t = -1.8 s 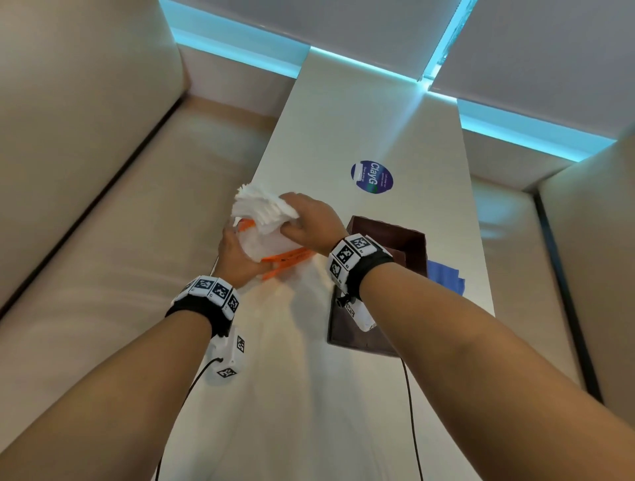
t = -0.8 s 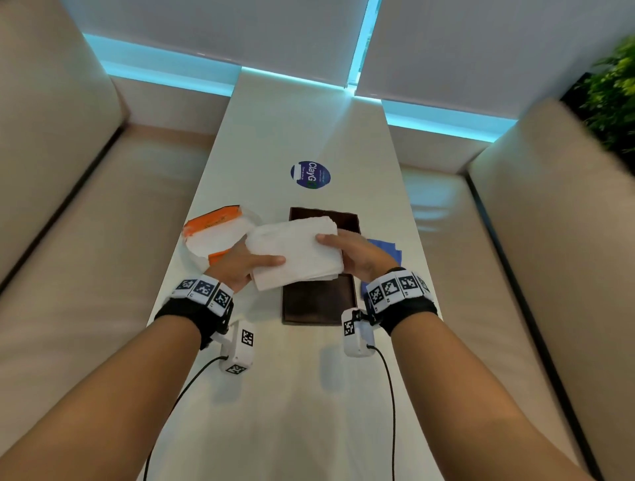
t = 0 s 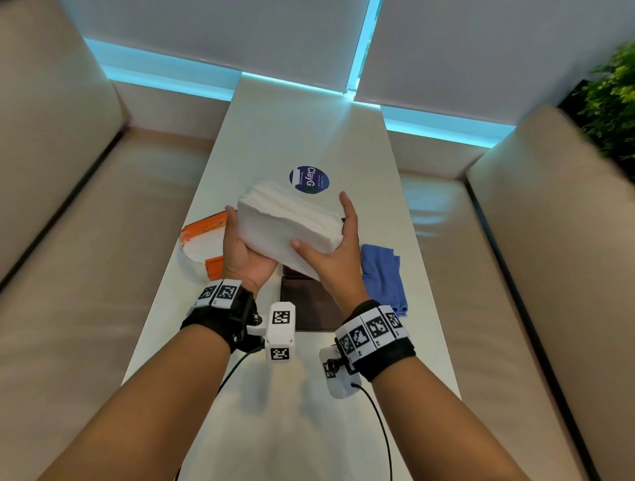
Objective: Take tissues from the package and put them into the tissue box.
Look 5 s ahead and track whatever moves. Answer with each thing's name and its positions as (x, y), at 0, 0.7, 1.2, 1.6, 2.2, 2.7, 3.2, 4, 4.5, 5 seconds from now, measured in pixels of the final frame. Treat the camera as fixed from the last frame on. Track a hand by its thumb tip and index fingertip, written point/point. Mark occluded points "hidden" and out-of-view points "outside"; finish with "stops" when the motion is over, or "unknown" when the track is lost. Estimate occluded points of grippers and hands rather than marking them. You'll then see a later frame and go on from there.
stack of white tissues: (288, 226) (271, 232) (277, 235) (271, 238) (279, 244) (289, 240) (317, 246) (324, 237) hidden hidden
left hand: (243, 201)/(271, 190) (268, 216)/(281, 214) (258, 220)/(278, 208) (252, 228)/(267, 207) (252, 232)/(273, 213) (248, 216)/(266, 209) (293, 230)/(281, 227) (310, 241)/(293, 211) unknown
right hand: (294, 245)/(335, 196) (282, 264)/(280, 231) (289, 252)/(307, 215) (288, 249)/(299, 222) (292, 243)/(317, 216) (300, 246)/(319, 221) (334, 228)/(352, 212) (335, 245)/(338, 221) unknown

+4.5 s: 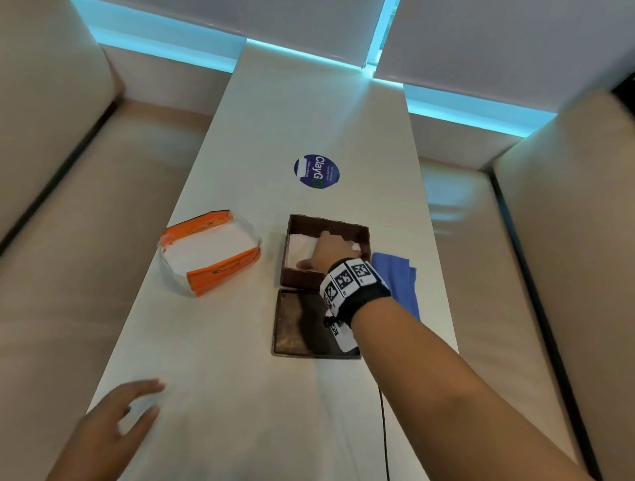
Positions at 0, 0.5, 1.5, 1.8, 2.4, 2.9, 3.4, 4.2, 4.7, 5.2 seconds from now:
stack of white tissues: (209, 248) (209, 248) (209, 248) (204, 249) (192, 251) (236, 199) (284, 234) stops
orange tissue package: (209, 251) (209, 251) (209, 251) (207, 251) (200, 251) (194, 273) stops

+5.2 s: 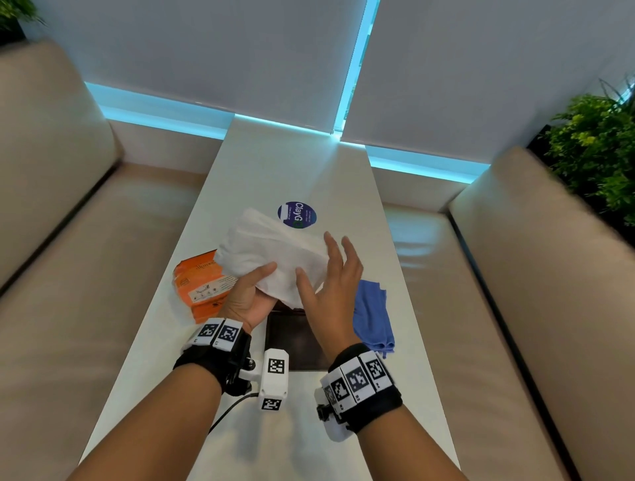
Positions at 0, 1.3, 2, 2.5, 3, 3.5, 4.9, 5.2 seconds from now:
stack of white tissues: (272, 256) (264, 262) (278, 259) (286, 263) (290, 261) (291, 265) (311, 271) (309, 270)
left hand: (281, 261)/(276, 241) (241, 250)/(273, 249) (268, 261)/(273, 244) (252, 238)/(279, 236) (247, 243)/(267, 238) (263, 244)/(263, 242) (292, 252)/(287, 255) (289, 263)/(277, 244)
right hand: (300, 266)/(323, 234) (268, 289)/(272, 262) (290, 262)/(327, 237) (320, 251)/(315, 229) (314, 257)/(324, 237) (300, 271)/(334, 231) (328, 262)/(344, 254) (328, 275)/(331, 250)

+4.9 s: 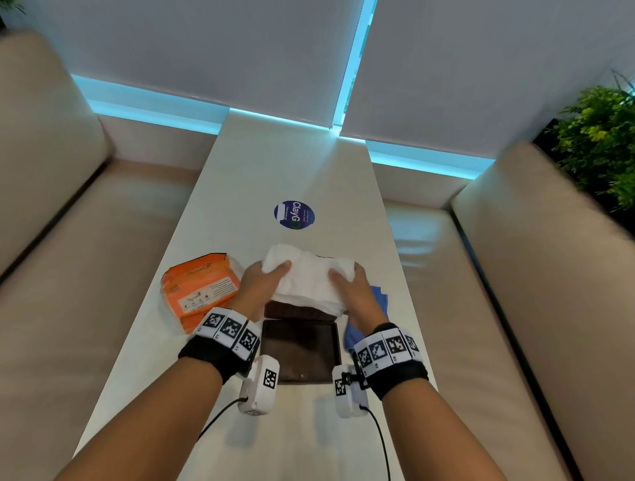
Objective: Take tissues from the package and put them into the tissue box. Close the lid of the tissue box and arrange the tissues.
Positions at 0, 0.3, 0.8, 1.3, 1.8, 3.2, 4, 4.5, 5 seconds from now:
stack of white tissues: (308, 279) (306, 276) (297, 278) hidden hidden (303, 291) (303, 291) (303, 291) hidden
left hand: (287, 259)/(282, 261) (285, 269)/(272, 248) (266, 285)/(269, 269) unknown
right hand: (326, 269)/(344, 260) (326, 282)/(330, 254) (318, 279)/(317, 262) unknown

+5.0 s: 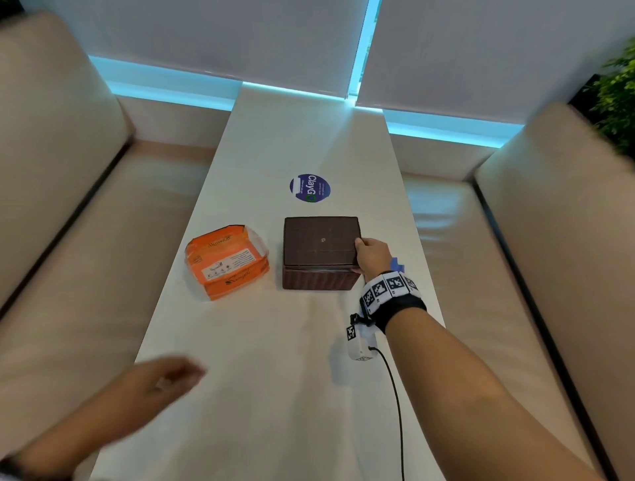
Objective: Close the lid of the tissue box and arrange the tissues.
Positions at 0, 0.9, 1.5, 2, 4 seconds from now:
brown tissue box: (320, 270) (320, 270) (320, 270) (320, 270) (328, 257)

